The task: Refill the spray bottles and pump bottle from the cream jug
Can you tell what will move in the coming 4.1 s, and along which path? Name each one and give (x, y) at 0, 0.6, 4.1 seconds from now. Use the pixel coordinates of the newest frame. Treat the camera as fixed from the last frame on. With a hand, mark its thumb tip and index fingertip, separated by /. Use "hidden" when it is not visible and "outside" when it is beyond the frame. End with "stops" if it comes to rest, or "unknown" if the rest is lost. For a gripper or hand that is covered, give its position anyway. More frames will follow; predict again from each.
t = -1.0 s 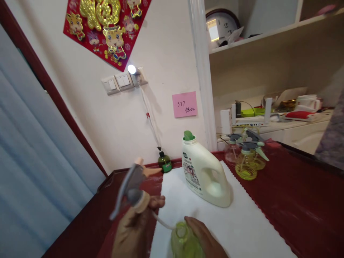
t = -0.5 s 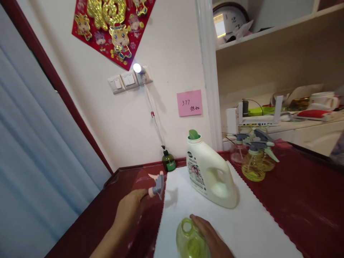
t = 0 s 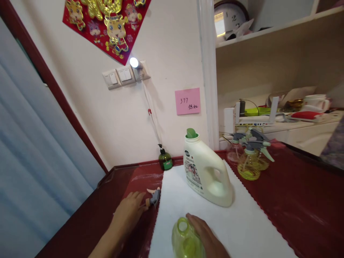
yellow translucent spray bottle: (187, 240) (173, 202) (180, 203)
grey and peach spray head with tube: (154, 191) (153, 199) (153, 199)
right hand: (196, 246)/(184, 218) (199, 235)/(202, 200) unknown

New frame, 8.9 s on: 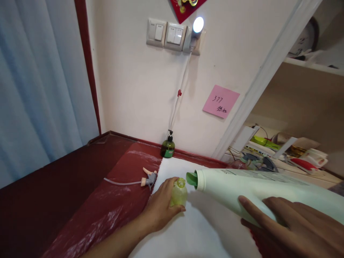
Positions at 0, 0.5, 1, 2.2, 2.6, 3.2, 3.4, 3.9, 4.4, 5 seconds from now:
yellow translucent spray bottle: (178, 194) (179, 194) (178, 194) (175, 192) (175, 191) (175, 190) (175, 190) stops
grey and peach spray head with tube: (150, 179) (150, 179) (150, 179) (150, 179) (150, 179) (153, 163) (162, 133) (181, 142) (177, 136) (181, 166)
left hand: (181, 208)/(180, 181) (181, 207)/(179, 180) (181, 207)/(179, 181) (177, 201)/(172, 175) unknown

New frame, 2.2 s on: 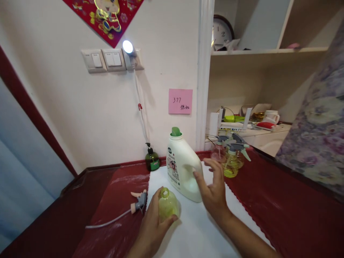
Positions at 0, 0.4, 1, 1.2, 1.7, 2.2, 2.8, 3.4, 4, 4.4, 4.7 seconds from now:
grey and peach spray head with tube: (141, 201) (141, 201) (137, 187) (125, 159) (146, 159) (138, 156) (161, 178) (161, 179) (162, 183) (159, 189) (164, 186)
right hand: (193, 174)/(199, 164) (166, 211)/(164, 189) (165, 212)/(164, 188) (164, 211)/(164, 188) (165, 212)/(164, 188) (165, 211)/(164, 187) (164, 212)/(164, 188) (165, 212)/(164, 187) (167, 210)/(167, 185) (165, 184)/(155, 180) (167, 186)/(167, 186)

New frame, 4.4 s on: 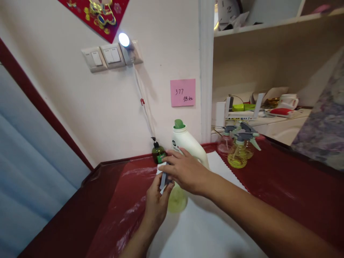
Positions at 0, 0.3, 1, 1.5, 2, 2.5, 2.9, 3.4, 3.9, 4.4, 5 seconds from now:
grey and peach spray head with tube: (164, 179) (169, 177) (167, 178) (166, 178) (166, 178) (167, 177) (166, 177) (166, 177) (164, 177) (180, 175) (170, 175)
left hand: (172, 181)/(169, 173) (175, 187)/(168, 176) (176, 189)/(170, 178) (176, 184)/(168, 177) (174, 185)/(173, 180) (174, 183)/(173, 183) (175, 181)/(170, 178) (175, 182)/(171, 177) (173, 183)/(171, 185) (170, 187)/(171, 174) (171, 189)/(173, 177)
right hand: (169, 175)/(160, 171) (172, 176)/(172, 176) (172, 177)/(172, 179) (171, 177)/(172, 179) (171, 177)/(172, 179) (171, 178)/(172, 178) (169, 179)/(170, 178) (170, 179)/(170, 177) (167, 180)/(167, 179) (184, 193)/(185, 175) (174, 173)/(169, 170)

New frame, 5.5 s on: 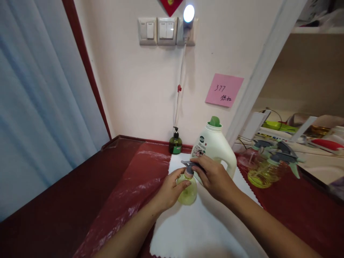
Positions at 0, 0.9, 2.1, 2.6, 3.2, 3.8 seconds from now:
left hand: (191, 181)/(192, 172) (192, 183)/(193, 175) (199, 175)/(190, 169) (196, 173)/(189, 168) stops

